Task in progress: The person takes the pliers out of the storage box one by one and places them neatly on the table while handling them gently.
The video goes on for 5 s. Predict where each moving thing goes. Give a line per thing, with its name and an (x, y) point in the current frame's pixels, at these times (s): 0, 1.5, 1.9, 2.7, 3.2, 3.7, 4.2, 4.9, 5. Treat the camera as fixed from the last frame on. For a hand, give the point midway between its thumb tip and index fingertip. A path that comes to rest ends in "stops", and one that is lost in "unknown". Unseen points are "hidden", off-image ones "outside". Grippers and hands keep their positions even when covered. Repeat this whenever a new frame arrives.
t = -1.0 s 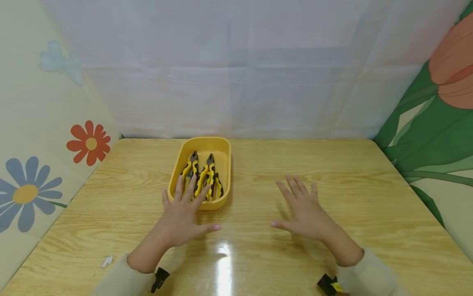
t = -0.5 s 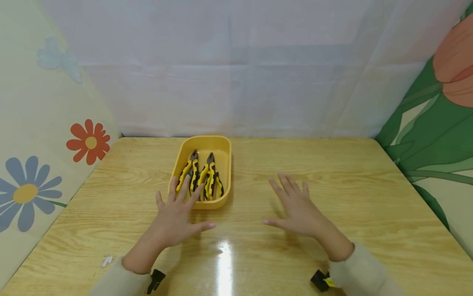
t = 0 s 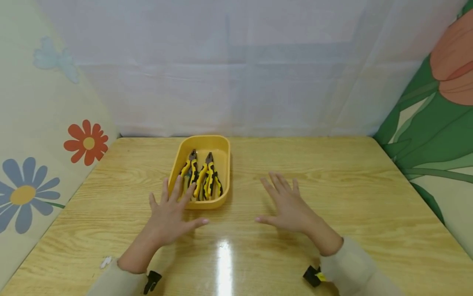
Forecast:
right hand: (260, 198) (232, 194) (228, 192) (220, 189) unknown

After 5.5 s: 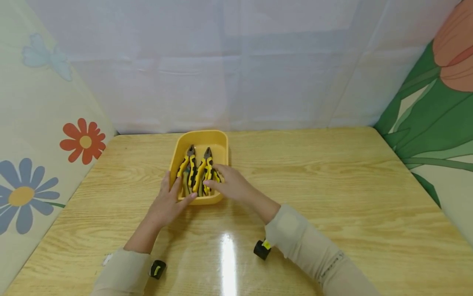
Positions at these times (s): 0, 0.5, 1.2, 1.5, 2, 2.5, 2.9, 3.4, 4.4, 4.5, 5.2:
right hand: (209, 172) (208, 171) (205, 172) (204, 173) (203, 173) (205, 173) (205, 177) (206, 184) stops

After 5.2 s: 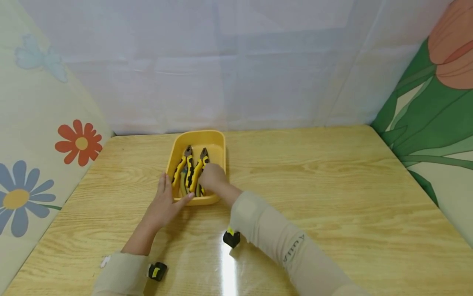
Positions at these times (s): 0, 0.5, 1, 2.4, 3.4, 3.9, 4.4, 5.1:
yellow and black combination pliers: (202, 163) (202, 163) (202, 163) (203, 162) (202, 154) (203, 149) (207, 151) (210, 154)
right hand: (205, 183) (205, 179) (203, 175) (208, 173) (207, 169) (209, 169) (214, 174) (217, 178)

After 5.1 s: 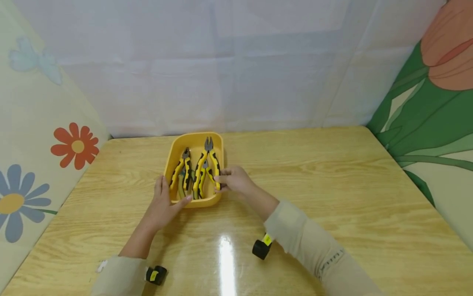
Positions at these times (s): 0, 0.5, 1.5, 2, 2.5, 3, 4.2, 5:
yellow and black combination pliers: (208, 155) (210, 156) (222, 155) (227, 158) (234, 158) (236, 162) (237, 168) (237, 169)
right hand: (215, 180) (218, 180) (232, 180) (238, 182) (245, 182) (247, 186) stops

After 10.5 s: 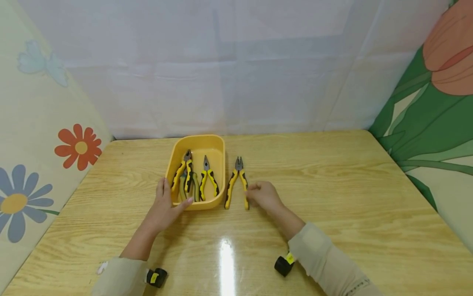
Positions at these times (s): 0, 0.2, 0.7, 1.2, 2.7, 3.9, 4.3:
right hand: (248, 193) (246, 191) (241, 187) (234, 187) (218, 184) (211, 182) (207, 180)

